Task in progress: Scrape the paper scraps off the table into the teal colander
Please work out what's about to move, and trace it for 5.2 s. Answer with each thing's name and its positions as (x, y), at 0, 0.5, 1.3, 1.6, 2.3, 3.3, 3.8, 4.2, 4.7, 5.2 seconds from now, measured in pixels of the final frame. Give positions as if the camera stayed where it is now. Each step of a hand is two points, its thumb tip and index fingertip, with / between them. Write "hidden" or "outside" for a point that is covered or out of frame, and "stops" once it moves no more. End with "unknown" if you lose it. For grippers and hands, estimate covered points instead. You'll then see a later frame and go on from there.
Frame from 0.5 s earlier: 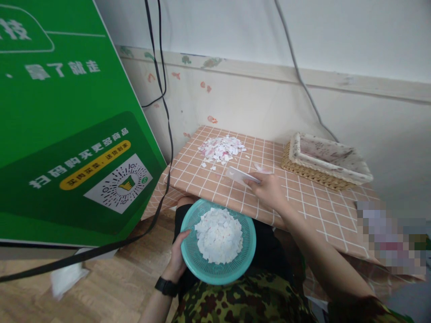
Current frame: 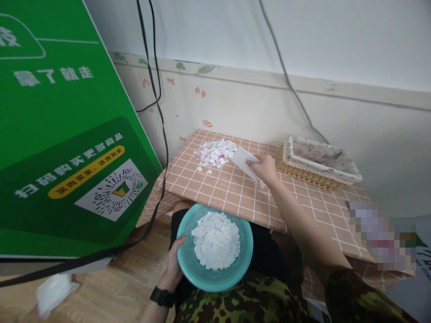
white scraper card: (246, 162) (225, 172) (204, 191) (243, 184) (266, 165) (218, 167) (211, 163) (214, 157) stops
right hand: (250, 161)/(249, 160) (232, 173)/(231, 176) (209, 206)/(201, 194) (249, 193)/(242, 179) (271, 167)/(267, 166) (223, 168)/(223, 171) (216, 162)/(215, 164) (217, 156)/(219, 159) (221, 156)/(224, 160) (220, 157)/(223, 161)

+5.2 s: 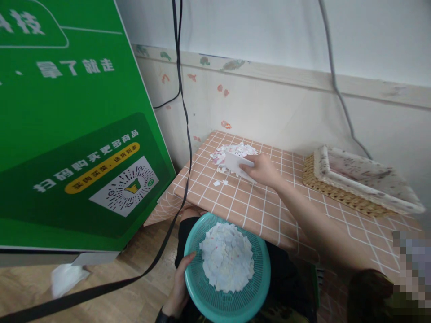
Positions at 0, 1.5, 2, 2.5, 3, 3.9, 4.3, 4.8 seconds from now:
teal colander: (227, 267) (227, 268) (227, 266) (226, 270) (226, 267) (218, 255) stops
white scraper card: (239, 166) (235, 170) (228, 176) (200, 199) (241, 197) (238, 212) (228, 187) (260, 179)
small bunch of paper scraps: (220, 183) (220, 183) (218, 184) (228, 185) (228, 185) (223, 208) hidden hidden
left hand: (197, 253)/(201, 250) (196, 253)/(202, 251) (195, 253)/(200, 251) (195, 253)/(201, 251) (195, 253)/(202, 250) (185, 239)/(190, 237) (183, 234)/(187, 233) (188, 238)/(194, 236)
right hand: (243, 166)/(247, 171) (240, 169)/(240, 173) (236, 177)/(231, 178) (211, 213)/(200, 202) (256, 208)/(243, 196) (256, 215)/(240, 204) (244, 195)/(229, 187) (269, 185)/(260, 181)

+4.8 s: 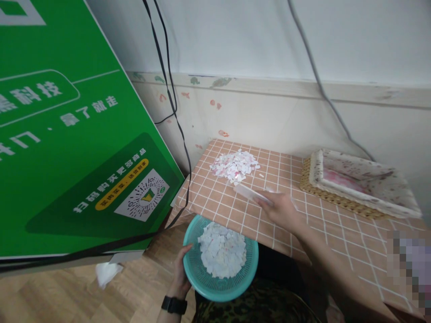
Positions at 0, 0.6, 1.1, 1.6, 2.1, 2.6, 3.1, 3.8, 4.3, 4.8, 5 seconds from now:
white scraper card: (251, 194) (239, 183) (255, 187) (248, 182) (245, 185) (252, 191) (244, 187) (235, 184) (243, 188) (238, 190) (243, 192)
right hand: (259, 200)/(251, 195) (247, 185)/(239, 183) (262, 190)/(256, 186) (254, 186)/(248, 181) (251, 188)/(246, 184) (257, 194)/(251, 190) (251, 190)/(245, 187) (244, 187)/(237, 185) (250, 189)/(244, 188) (245, 192)/(239, 194) (250, 193)/(244, 194)

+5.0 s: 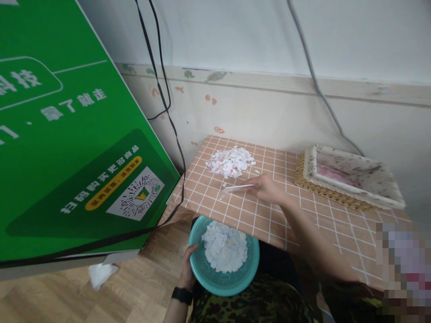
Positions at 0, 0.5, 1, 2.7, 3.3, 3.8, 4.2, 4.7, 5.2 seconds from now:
teal colander: (224, 255) (222, 256) (222, 256) (224, 260) (224, 261) (222, 263) stops
white scraper card: (239, 188) (210, 206) (271, 199) (256, 197) (251, 201) (260, 182) (250, 177) (255, 187) (259, 187)
white paper scrap: hidden hidden hidden hidden hidden hidden (235, 180) (240, 189) (240, 189)
right hand: (246, 188)/(240, 190) (218, 221)/(207, 209) (278, 209)/(271, 194) (263, 201)/(255, 197) (256, 204)/(252, 197) (264, 187)/(261, 181) (255, 179)/(250, 177) (261, 187)/(260, 190) (265, 188)/(260, 187)

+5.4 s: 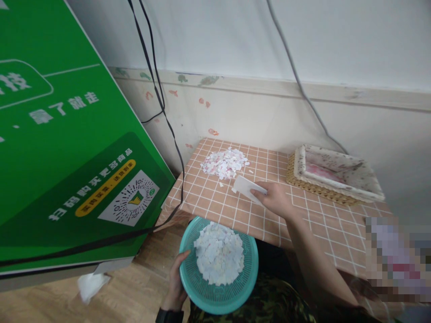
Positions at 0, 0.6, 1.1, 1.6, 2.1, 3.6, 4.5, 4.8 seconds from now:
white scraper card: (249, 189) (249, 181) (248, 196) (229, 180) (242, 200) (225, 222) (242, 208) (230, 219)
white paper scrap: (234, 190) (235, 192) (232, 195) (232, 196) (232, 196) hidden (232, 216) hidden
right hand: (256, 190)/(252, 191) (256, 182)/(251, 180) (254, 197)/(249, 196) (236, 183)/(229, 180) (248, 207)/(240, 201) (231, 222)/(229, 224) (247, 207)/(244, 205) (238, 218)/(236, 223)

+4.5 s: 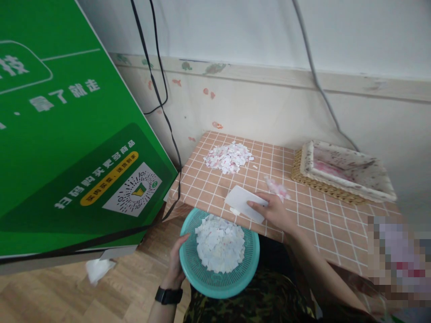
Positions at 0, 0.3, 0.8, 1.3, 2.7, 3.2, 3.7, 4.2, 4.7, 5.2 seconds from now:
white scraper card: (245, 204) (234, 214) (246, 165) (248, 169) (252, 181) (250, 181) (251, 179) (248, 180) (244, 178) (243, 178)
right hand: (251, 202)/(247, 200) (241, 213)/(239, 218) (251, 165)/(248, 164) (253, 168)/(248, 165) (258, 179)/(256, 181) (255, 179)/(252, 180) (257, 178)/(252, 178) (253, 180)/(249, 178) (250, 178)/(244, 176) (249, 179)/(243, 177)

